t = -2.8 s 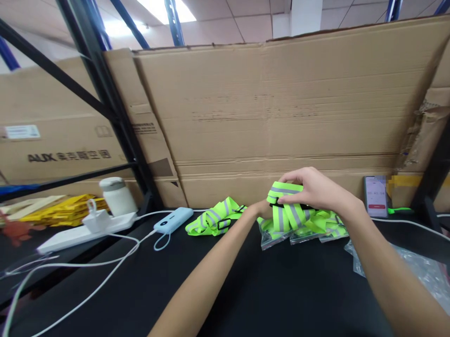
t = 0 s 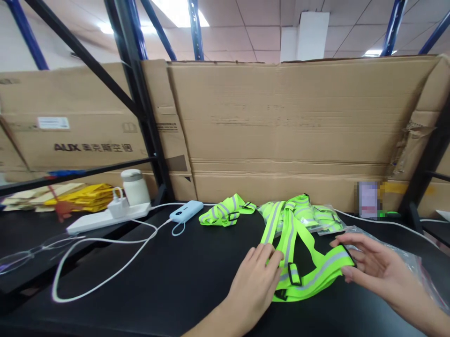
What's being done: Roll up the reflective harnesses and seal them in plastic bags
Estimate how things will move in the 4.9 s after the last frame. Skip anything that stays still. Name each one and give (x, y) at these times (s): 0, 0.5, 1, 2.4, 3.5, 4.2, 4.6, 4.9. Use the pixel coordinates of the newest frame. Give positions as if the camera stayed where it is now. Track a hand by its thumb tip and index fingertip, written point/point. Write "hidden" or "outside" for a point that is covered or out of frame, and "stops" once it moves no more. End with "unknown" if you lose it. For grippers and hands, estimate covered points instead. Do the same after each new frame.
neon green reflective harness: (295, 260) (279, 247) (280, 251) (283, 253) (293, 268) (295, 270) (298, 270) (292, 281)
left hand: (275, 268)/(283, 265) (284, 304)/(289, 289) unknown
right hand: (341, 265)/(335, 242) (256, 272)/(246, 246) (260, 272)/(251, 247) (303, 282)/(292, 270) (322, 310)/(296, 296) (307, 272)/(302, 269) (304, 291)/(299, 276) (298, 308)/(295, 283)

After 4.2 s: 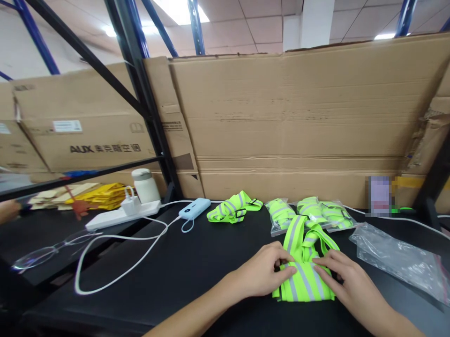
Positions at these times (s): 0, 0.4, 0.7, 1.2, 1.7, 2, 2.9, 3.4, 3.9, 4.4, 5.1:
neon green reflective harness: (304, 267) (307, 267) (302, 278) (295, 275) (295, 283) (295, 285) (294, 275) (295, 274) (295, 272) (301, 277) (302, 277)
left hand: (297, 269)/(297, 267) (296, 277)/(308, 282) (315, 253)/(323, 236) (312, 214)/(301, 223) (287, 261)/(295, 248) (284, 242)/(284, 241) (285, 213)/(283, 207) (283, 216)/(282, 213) (307, 255)/(315, 238) (307, 237)/(296, 231) (295, 313)/(293, 281)
right hand: (317, 269)/(311, 266) (314, 289)/(308, 273) (309, 306)/(304, 281) (306, 310)/(302, 283) (306, 315)/(302, 287) (308, 327)/(300, 291) (306, 310)/(303, 287) (306, 302)/(299, 285) (301, 279)/(301, 287) (306, 276)/(304, 278) (302, 267)/(309, 277)

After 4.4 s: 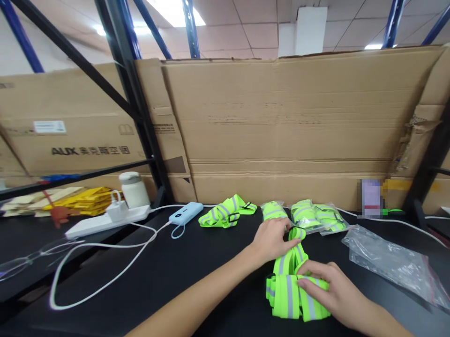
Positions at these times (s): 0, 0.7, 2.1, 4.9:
neon green reflective harness: (295, 283) (296, 283) (297, 247) hidden
clear plastic zip bag: (392, 259) (392, 259) (392, 259) (381, 202)
left hand: (301, 241)/(290, 235) (288, 321)/(287, 288) (291, 243)/(287, 251) (354, 204)/(358, 202)
right hand: (300, 282)/(298, 284) (296, 273)/(303, 282) (300, 251)/(302, 243) unknown

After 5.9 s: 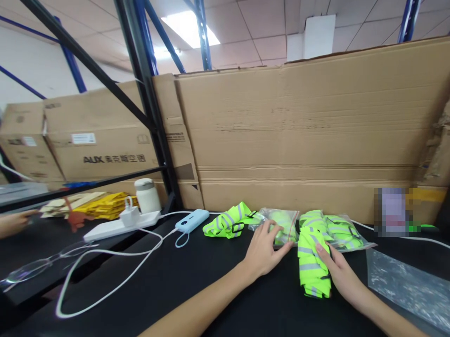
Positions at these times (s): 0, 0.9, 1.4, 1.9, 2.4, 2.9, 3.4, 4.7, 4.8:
neon green reflective harness: hidden (310, 282) (307, 290) (309, 284) (310, 279) (311, 275) (312, 273) (317, 260) (317, 260)
clear plastic zip bag: (276, 225) (298, 225) (312, 231) (306, 226) (293, 220) (288, 214) (297, 216) (311, 225) (312, 225)
left hand: (289, 242)/(284, 232) (280, 239)/(289, 240) (289, 246)/(298, 241) (286, 245)/(297, 239) (288, 243)/(295, 234) (294, 253)/(304, 247) (298, 254)/(306, 248) (303, 262)/(313, 260) (303, 261)/(312, 258)

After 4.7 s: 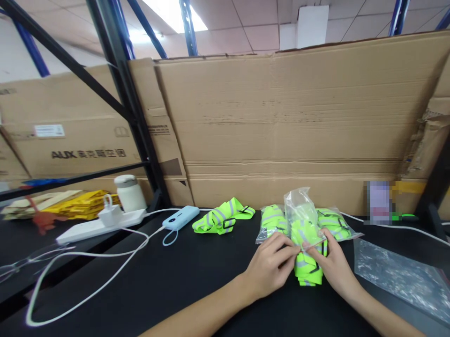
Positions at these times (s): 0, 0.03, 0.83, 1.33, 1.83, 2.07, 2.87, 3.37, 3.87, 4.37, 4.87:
neon green reflective harness: (307, 253) (307, 253) (296, 256) (294, 254) (293, 254) (290, 251) (287, 249) (285, 249) (285, 250) (286, 250) (289, 243)
clear plastic zip bag: (302, 219) (303, 219) (299, 222) (298, 223) (297, 224) (293, 223) (294, 224) (292, 224) (295, 224) (293, 228) (297, 224)
left hand: (294, 255)/(303, 253) (293, 254)/(303, 251) (309, 258)/(299, 233) (312, 268)/(295, 233) (307, 265)/(283, 228) (303, 259)/(282, 229) (301, 251)/(285, 228) (299, 247)/(284, 228) unknown

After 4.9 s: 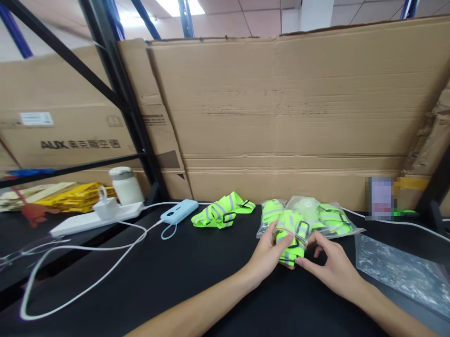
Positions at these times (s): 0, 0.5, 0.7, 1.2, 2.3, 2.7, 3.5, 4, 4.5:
neon green reflective harness: (290, 238) (290, 239) (296, 235) (297, 232) (296, 230) (291, 228) (293, 219) (294, 227) (293, 228)
clear plastic zip bag: (299, 219) (296, 220) (296, 222) (298, 224) (296, 228) (292, 229) (294, 224) (294, 228) (293, 229)
left hand: (295, 234)/(288, 221) (298, 238)/(284, 221) (293, 232)/(287, 215) (294, 248)/(293, 220) (289, 247)/(288, 248) (288, 242)/(277, 251) (285, 239)/(280, 248) (283, 242)/(287, 242) (282, 230)/(274, 240)
right hand: (298, 259)/(307, 253) (297, 268)/(297, 230) (304, 247)/(302, 225) (306, 241)/(304, 225) (301, 248)/(311, 242) (303, 250)/(308, 252) (308, 249)/(311, 254) (308, 244)/(307, 238) (308, 246)/(312, 248)

